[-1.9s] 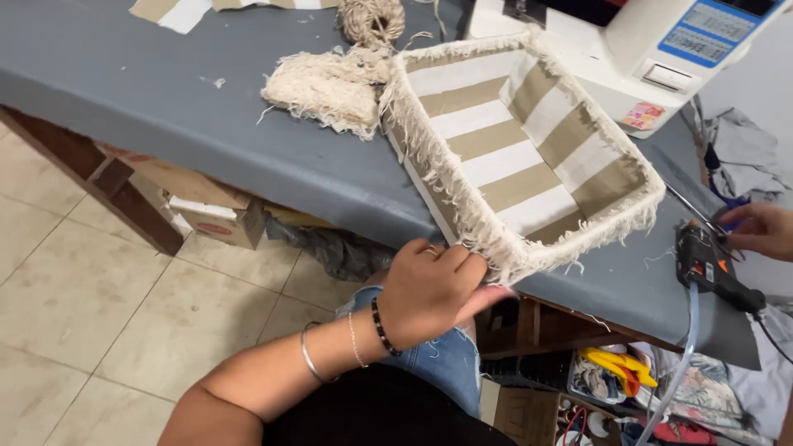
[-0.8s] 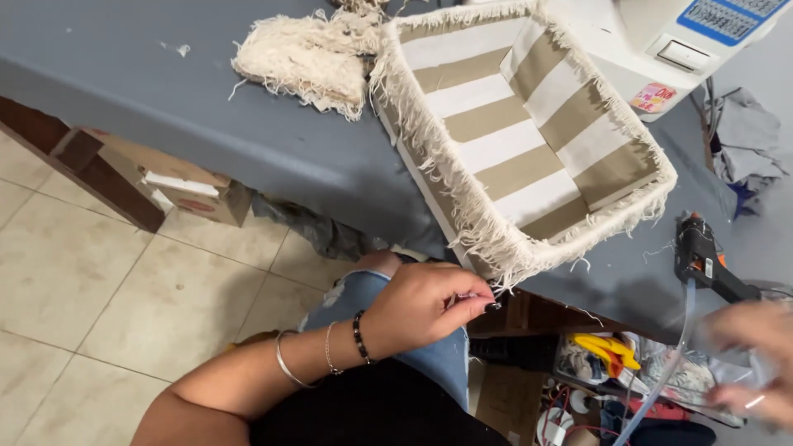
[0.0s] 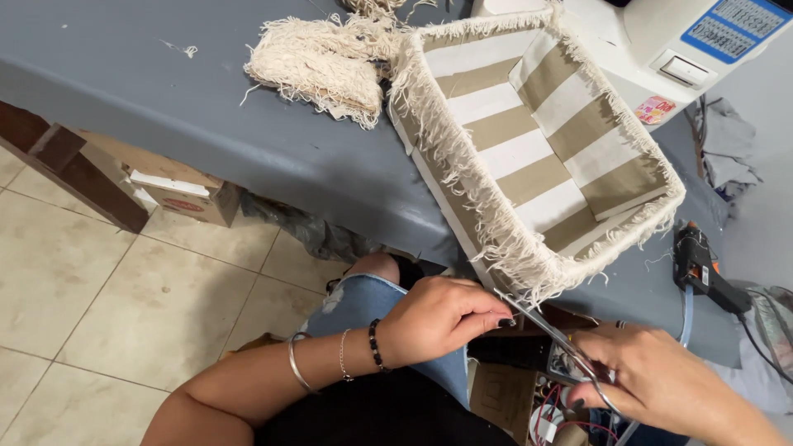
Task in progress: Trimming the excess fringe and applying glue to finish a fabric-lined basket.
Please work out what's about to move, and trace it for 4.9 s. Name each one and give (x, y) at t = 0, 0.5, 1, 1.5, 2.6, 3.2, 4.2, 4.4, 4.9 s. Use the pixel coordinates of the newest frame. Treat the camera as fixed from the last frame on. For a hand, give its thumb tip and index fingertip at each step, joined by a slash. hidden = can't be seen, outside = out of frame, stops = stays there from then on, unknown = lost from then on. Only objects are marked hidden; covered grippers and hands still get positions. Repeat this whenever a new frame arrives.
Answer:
striped fabric basket with fringe: (533, 155) (533, 155) (533, 155) (533, 155) (533, 155) (550, 164) stops
metal scissors: (567, 349) (568, 385) (543, 342) (527, 365) (517, 383) (572, 364) (549, 331) (551, 329) (553, 382)
left hand: (499, 317)/(508, 313) (476, 303)/(468, 270) (472, 270)/(473, 272) (439, 306)/(445, 285) (418, 266)/(404, 260) (531, 237)/(527, 230) (482, 253)/(482, 252) (483, 253)/(487, 251) (456, 297)/(445, 274)
right hand: (570, 395)/(586, 370) (564, 438)/(571, 394) (524, 383)/(563, 376) (519, 420)/(546, 394) (522, 427)/(533, 393) (556, 419)/(597, 402) (532, 372)/(581, 370) (535, 370)/(587, 369) (549, 437)/(566, 418)

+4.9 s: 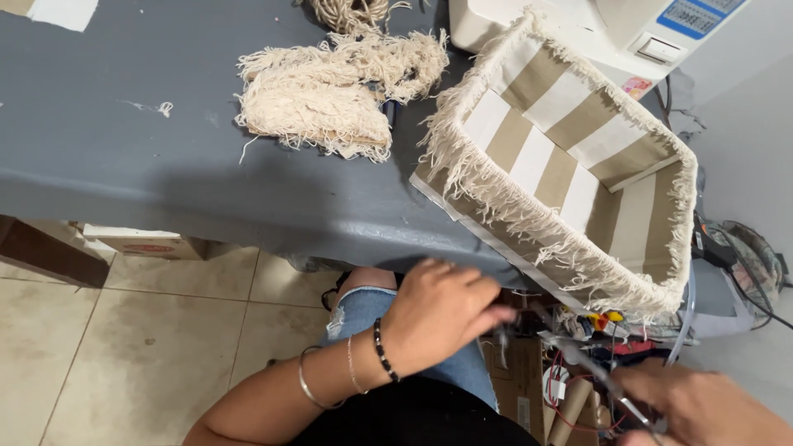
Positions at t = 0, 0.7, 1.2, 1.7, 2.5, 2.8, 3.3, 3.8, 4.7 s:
metal scissors: (600, 374) (573, 309) (614, 331) (569, 299) (570, 296) (548, 284) (542, 284) (539, 279) (526, 272)
left hand: (507, 322)/(490, 300) (509, 251)/(500, 239) (523, 237)/(521, 240) (505, 243)/(502, 246) (477, 212)/(472, 213) (475, 219)/(467, 219) (470, 226)/(466, 228) (471, 245)/(458, 240) (460, 215)/(457, 223)
right hand: (614, 431)/(615, 403) (572, 365)/(613, 364) (616, 391)/(650, 393) (563, 348)/(603, 342) (565, 352)/(607, 353) (537, 330)/(582, 327) (536, 333)/(554, 308) (528, 322)/(576, 329) (516, 310)/(563, 317)

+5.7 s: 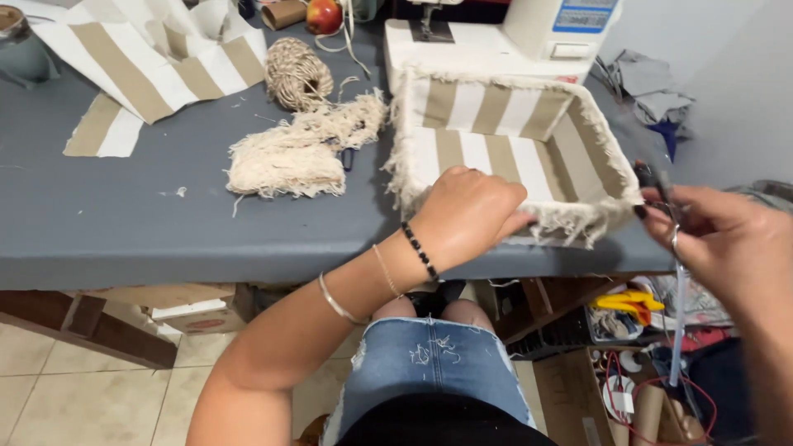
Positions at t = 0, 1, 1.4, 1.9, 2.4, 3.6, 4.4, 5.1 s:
metal scissors: (662, 192) (546, 232) (543, 246) (542, 301) (553, 259) (538, 259) (500, 242) (540, 203)
left hand: (520, 215)/(500, 215) (493, 242)/(493, 229) (456, 247)/(451, 246) (438, 242)/(424, 231) (441, 230)/(440, 234) (431, 232)/(412, 219) (409, 215)/(407, 228) (420, 196)/(422, 163)
right hand: (641, 225)/(642, 200) (508, 251)/(518, 229) (510, 257)/(521, 241) (539, 343)/(536, 307) (562, 290)/(577, 266) (551, 296)/(578, 289) (503, 278)/(540, 264) (525, 229)/(522, 189)

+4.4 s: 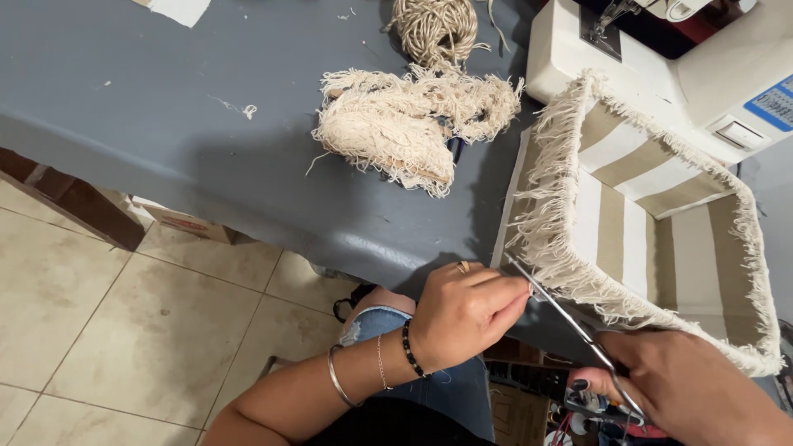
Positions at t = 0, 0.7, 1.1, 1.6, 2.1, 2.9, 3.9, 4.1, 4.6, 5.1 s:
striped fabric basket with fringe: (638, 229) (651, 222) (648, 239) (659, 239) (645, 245) (647, 239) stops
metal scissors: (585, 334) (679, 335) (764, 328) (711, 365) (668, 358) (719, 424) (693, 438) (688, 428) (681, 425) outside
left hand: (526, 286)/(516, 300) (556, 276)/(584, 241) (651, 398)/(699, 356) (687, 411)/(743, 379) (657, 375)/(656, 348) (678, 442)/(685, 443) (644, 396)/(643, 388) (647, 397)/(633, 405) (636, 403)/(628, 404) (660, 393)/(630, 388)
right hand: (575, 379)/(622, 382) (643, 354)/(662, 307) (763, 376)/(792, 337) (644, 367)/(654, 359) (629, 369)/(645, 361) (639, 409)/(645, 408) outside outside/(699, 442) outside outside

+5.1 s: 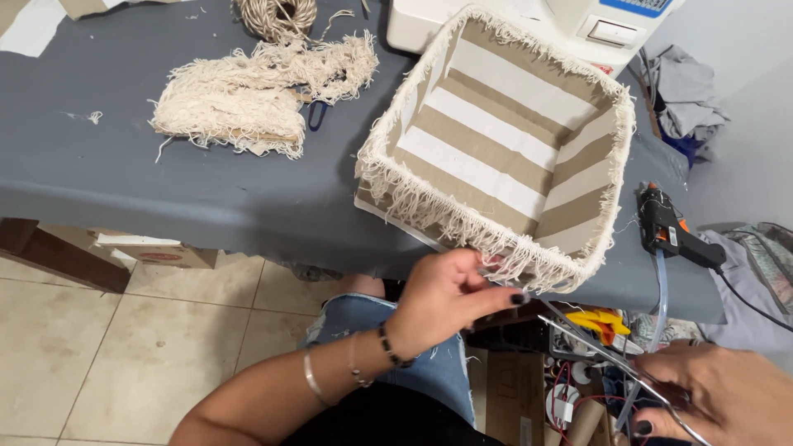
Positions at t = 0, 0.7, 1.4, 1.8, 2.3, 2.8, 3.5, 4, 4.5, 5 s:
metal scissors: (613, 359) (564, 317) (540, 322) (577, 339) (552, 319) (523, 308) (570, 347) (546, 251) (602, 375) (545, 316)
left hand: (513, 293)/(490, 297) (497, 291)/(492, 300) (490, 315)/(451, 328) (466, 269)/(461, 256) (448, 269)/(450, 261) (442, 268)/(446, 272) (440, 257)/(450, 255) (455, 240)/(457, 201) (465, 286)/(472, 271) (481, 281)/(466, 288)
right hand: (631, 412)/(661, 404) (567, 370)/(604, 348) (545, 373)/(596, 358) (587, 395)/(598, 357) (550, 367)/(578, 347) (518, 353)/(568, 345) (570, 394)/(586, 380) (532, 286)/(539, 230) (593, 425)/(592, 387) (542, 360)/(588, 352)

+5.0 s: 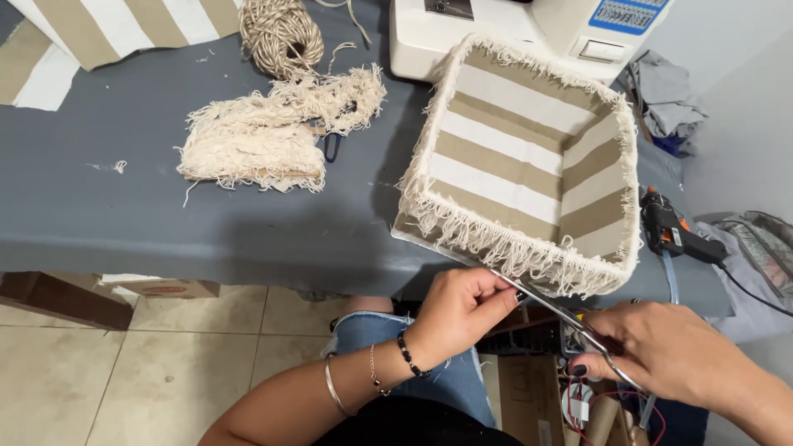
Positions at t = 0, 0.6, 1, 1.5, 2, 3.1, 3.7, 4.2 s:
metal scissors: (572, 322) (596, 358) (562, 319) (539, 322) (539, 315) (510, 301) (507, 292) (489, 301)
left hand: (515, 295)/(501, 303) (497, 281)/(485, 263) (475, 280)/(478, 276) (468, 300)/(471, 303) (450, 269)/(434, 240) (443, 264)/(447, 269) (441, 264)/(449, 266) (436, 278)/(448, 280)
right hand: (576, 365)/(618, 353) (614, 410)/(616, 374) (557, 363)/(599, 349) (540, 372)/(578, 350) (535, 360)/(560, 347) (500, 341)/(527, 335) (499, 334)/(553, 325) (481, 343)/(527, 335)

